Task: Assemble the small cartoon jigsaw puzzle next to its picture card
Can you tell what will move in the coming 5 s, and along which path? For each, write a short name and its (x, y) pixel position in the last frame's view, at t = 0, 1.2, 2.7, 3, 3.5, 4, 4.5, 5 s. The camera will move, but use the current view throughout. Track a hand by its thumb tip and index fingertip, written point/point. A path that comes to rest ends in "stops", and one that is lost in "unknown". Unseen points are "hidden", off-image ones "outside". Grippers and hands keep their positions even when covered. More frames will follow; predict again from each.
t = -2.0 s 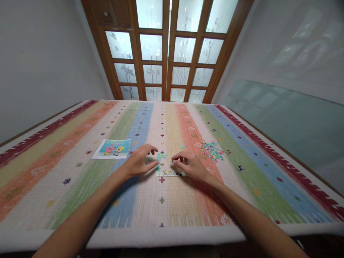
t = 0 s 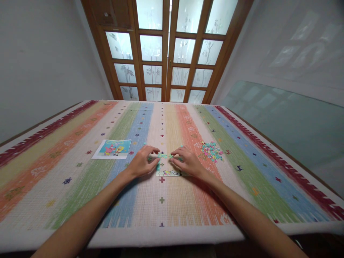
turquoise jigsaw piece: (149, 157) (149, 157) (167, 157) (169, 157) (173, 156) stops
left hand: (158, 158)/(159, 154) (147, 154)/(149, 154) (159, 161)/(168, 156) (162, 165)/(168, 156) (165, 173)/(170, 159) stops
right hand: (172, 160)/(171, 158) (169, 162)/(166, 162) (169, 165)/(166, 162) (169, 166)/(170, 166) (177, 157)/(172, 157) (176, 158)/(174, 161) (175, 158)/(173, 158) (173, 157)/(173, 156)

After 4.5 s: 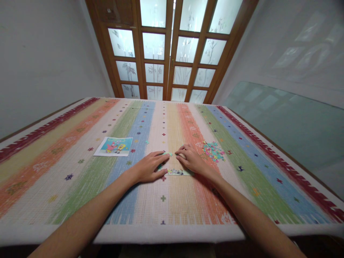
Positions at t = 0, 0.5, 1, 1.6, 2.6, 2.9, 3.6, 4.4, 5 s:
right hand: (177, 157)/(174, 157) (174, 156)/(174, 155) (174, 155)/(171, 155) (176, 154)/(173, 154) (177, 156)/(176, 157) (176, 156)/(175, 156) (176, 156)/(172, 158) (184, 149)/(183, 149) (183, 152)/(182, 151)

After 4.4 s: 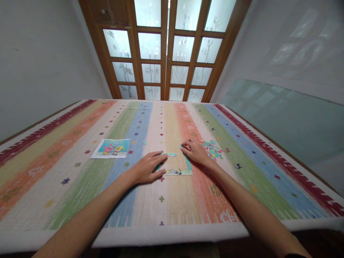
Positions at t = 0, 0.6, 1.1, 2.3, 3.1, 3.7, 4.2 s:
left hand: (165, 172)/(169, 159) (164, 171)/(169, 156) (152, 152)/(156, 141) (160, 158)/(160, 158) (151, 152)/(153, 147) (143, 149)/(147, 147) (143, 149)/(146, 148)
right hand: (182, 149)/(181, 148) (181, 151)/(180, 151) (181, 152)/(179, 152) (173, 158)/(171, 154) (177, 156)/(177, 154) (178, 157)/(178, 155) (181, 156)/(177, 155)

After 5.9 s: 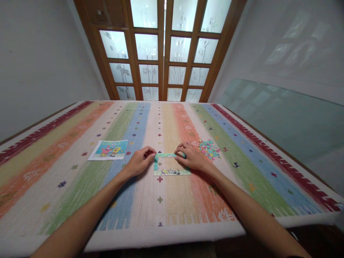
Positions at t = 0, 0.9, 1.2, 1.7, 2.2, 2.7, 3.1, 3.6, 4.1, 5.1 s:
turquoise jigsaw piece: (155, 154) (165, 161) (174, 155) (181, 155) (182, 155) hidden hidden hidden (183, 156) hidden
left hand: (155, 155)/(155, 157) (165, 159)/(165, 160) (161, 160)/(163, 158) (163, 166)/(166, 162) (164, 171)/(169, 162) (165, 177)/(169, 163) (165, 179)/(169, 161) (165, 179)/(169, 161) (165, 177)/(169, 162) (165, 176)/(169, 162)
right hand: (176, 157)/(176, 157) (165, 165)/(163, 163) (174, 160)/(172, 157) (181, 158)/(181, 158) (181, 157)/(181, 160) (178, 153)/(176, 150) (179, 152)/(178, 152) (179, 153)/(178, 155) (184, 158)/(182, 157) (179, 157)/(178, 157)

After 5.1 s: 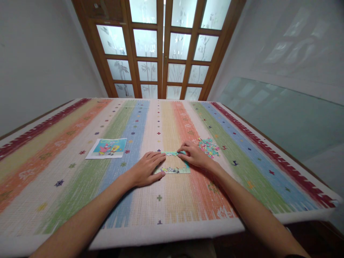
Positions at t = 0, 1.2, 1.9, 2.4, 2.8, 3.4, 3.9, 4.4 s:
partly assembled jigsaw border: (171, 163) (171, 163) (171, 163) (171, 163) (171, 163) (171, 161) (170, 156) (169, 156)
left hand: (164, 174)/(168, 160) (164, 174)/(168, 160) (164, 174)/(168, 160) (164, 174)/(168, 160) (164, 172)/(167, 157) (155, 171)/(159, 152) (155, 166)/(158, 148) (153, 162)/(159, 155)
right hand: (179, 155)/(177, 155) (183, 154)/(181, 154) (182, 154)/(181, 153) (182, 153)/(180, 155) (185, 155)/(181, 151) (186, 169)/(180, 151) (184, 164)/(179, 148) (184, 165)/(180, 150)

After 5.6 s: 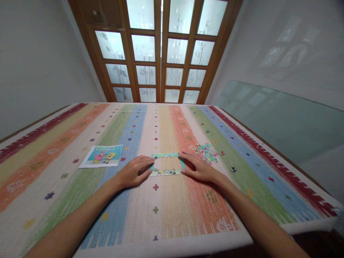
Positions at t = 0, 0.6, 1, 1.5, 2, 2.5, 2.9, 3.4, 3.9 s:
left hand: (150, 170)/(156, 164) (151, 170)/(156, 170) (151, 175)/(153, 155) stops

